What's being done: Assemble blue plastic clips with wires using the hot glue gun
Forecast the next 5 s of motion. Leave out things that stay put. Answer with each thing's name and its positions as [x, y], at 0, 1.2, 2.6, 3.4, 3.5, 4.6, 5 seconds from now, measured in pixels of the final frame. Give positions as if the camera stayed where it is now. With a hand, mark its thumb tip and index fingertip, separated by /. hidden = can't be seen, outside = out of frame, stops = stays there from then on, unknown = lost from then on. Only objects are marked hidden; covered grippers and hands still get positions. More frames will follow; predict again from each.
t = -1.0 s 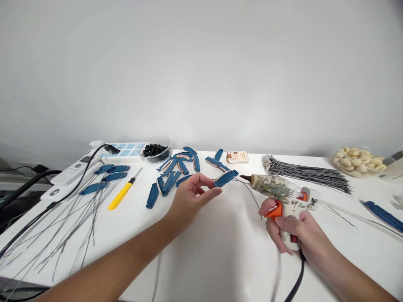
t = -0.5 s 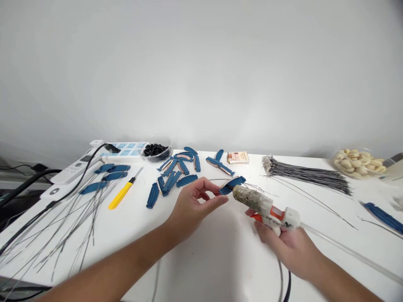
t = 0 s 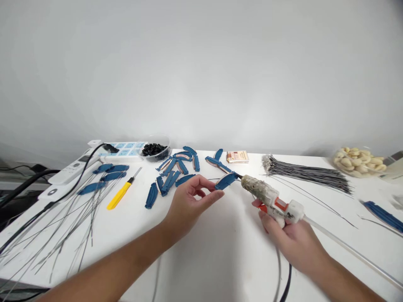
white hot glue gun with orange trigger: [274, 203] [267, 238] stops
blue plastic clip with THEATRE label: [227, 180] [213, 162] [207, 157] [249, 175] [249, 175] [251, 179] [252, 177]
thin black two-lead wire: hidden hidden [240, 139] [266, 186] [261, 186] [254, 193] [255, 193]
left hand: [223, 191]/[213, 190] [206, 171]/[200, 170] [197, 164]/[194, 164] [244, 181]/[236, 178] [244, 182]/[235, 179] [244, 191]/[237, 186] [244, 191]/[236, 185]
right hand: [263, 211]/[256, 206] [284, 268]/[292, 298] [244, 140]/[242, 146] [266, 179]/[266, 192] [263, 180]/[264, 194] [254, 186]/[256, 206] [258, 190]/[257, 205]

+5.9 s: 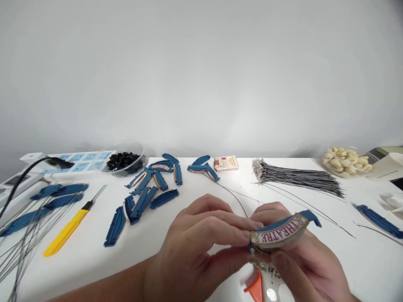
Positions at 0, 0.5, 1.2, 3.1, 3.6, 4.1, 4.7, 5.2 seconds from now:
blue plastic clip with THEATRE label: [281, 232] [280, 229] [280, 231] [283, 240] hidden hidden [250, 208] [254, 211]
thin black two-lead wire: [268, 256] [267, 254] [265, 258] hidden hidden [267, 220] [271, 242] [271, 246]
left hand: [256, 257]/[256, 247] [256, 256]/[259, 248] [255, 261]/[259, 253] [261, 290]/[286, 265] unknown

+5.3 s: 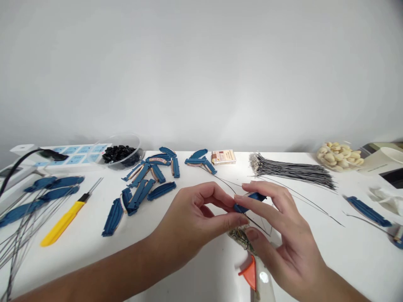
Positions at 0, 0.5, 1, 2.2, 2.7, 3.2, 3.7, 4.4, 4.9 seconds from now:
thin black two-lead wire: [264, 232] [267, 232] [264, 237] [260, 231] [268, 265] hidden hidden hidden hidden
left hand: [249, 219]/[234, 212] [246, 225]/[231, 209] [246, 222]/[241, 209] [254, 210]/[239, 221] unknown
right hand: [252, 225]/[238, 200] [252, 224]/[253, 217] [255, 202]/[246, 191] [270, 212]/[252, 201] unknown

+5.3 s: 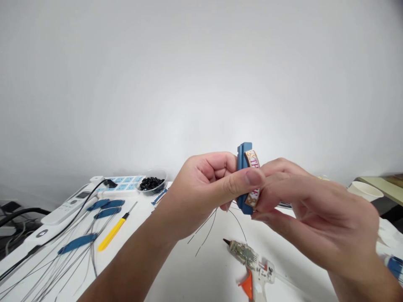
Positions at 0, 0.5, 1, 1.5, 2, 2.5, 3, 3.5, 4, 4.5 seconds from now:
thin black two-lead wire: [214, 212] [219, 213] [216, 214] [217, 214] [219, 212] [220, 213] [218, 215] [219, 215] [216, 217] [211, 225]
left hand: [262, 182]/[240, 193] [257, 182]/[240, 194] [259, 181]/[239, 194] [269, 182]/[243, 196] [266, 182]/[244, 194] [264, 182]/[247, 196] [264, 181]/[246, 196] [261, 182]/[245, 194] stops
right hand: [255, 215]/[259, 220] [256, 216]/[262, 217] [255, 212]/[260, 220] [255, 217]/[264, 221] [262, 217]/[269, 217] [265, 211]/[269, 217] [266, 211]/[271, 216] [264, 210]/[271, 217] [265, 210]/[271, 221] [263, 209]/[270, 221]

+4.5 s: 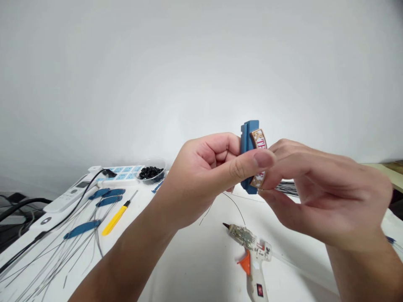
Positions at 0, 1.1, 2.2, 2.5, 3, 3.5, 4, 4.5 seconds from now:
white hot glue gun with orange trigger: [254, 249] [254, 249] [254, 249] [254, 249] [254, 249] [254, 249] [257, 249] [265, 249]
blue plastic clip with THEATRE label: [253, 157] [256, 169] [258, 146] [265, 147] [271, 143] [221, 136] [186, 182] [190, 189]
thin black two-lead wire: [210, 207] [233, 200] [270, 187] [274, 186] [291, 178] [261, 175] [212, 203] [220, 198]
left hand: [273, 163]/[244, 175] [260, 155]/[249, 181] [253, 158]/[262, 165] [259, 163]/[267, 164] [260, 160]/[266, 157] [218, 143]/[219, 149] [183, 185]/[187, 183] [193, 197]/[198, 189]
right hand: [265, 191]/[273, 202] [261, 156]/[263, 180] [263, 184]/[271, 195] [266, 182]/[272, 194] [266, 176]/[271, 191] [311, 159]/[297, 172] [252, 270]/[274, 300] [257, 269]/[275, 294]

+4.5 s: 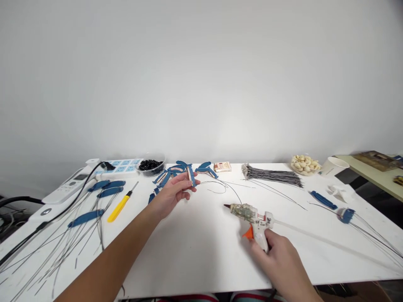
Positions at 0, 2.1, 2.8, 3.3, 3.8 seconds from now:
white hot glue gun with orange trigger: [256, 221] [236, 202] [242, 192] [244, 190] [242, 194]
blue plastic clip with THEATRE label: [191, 175] [218, 216] [222, 213] [209, 191] [213, 195]
thin black two-lead wire: [217, 182] [226, 225] [234, 219] [228, 202] [229, 202]
left hand: [194, 181]/[197, 176] [217, 233]/[235, 206] [223, 207]/[228, 213] [207, 187]/[215, 189] [212, 190]/[219, 192]
right hand: [250, 237]/[263, 253] [219, 214]/[218, 218] [227, 196]/[226, 203] [233, 196]/[232, 204] [228, 206]/[232, 212]

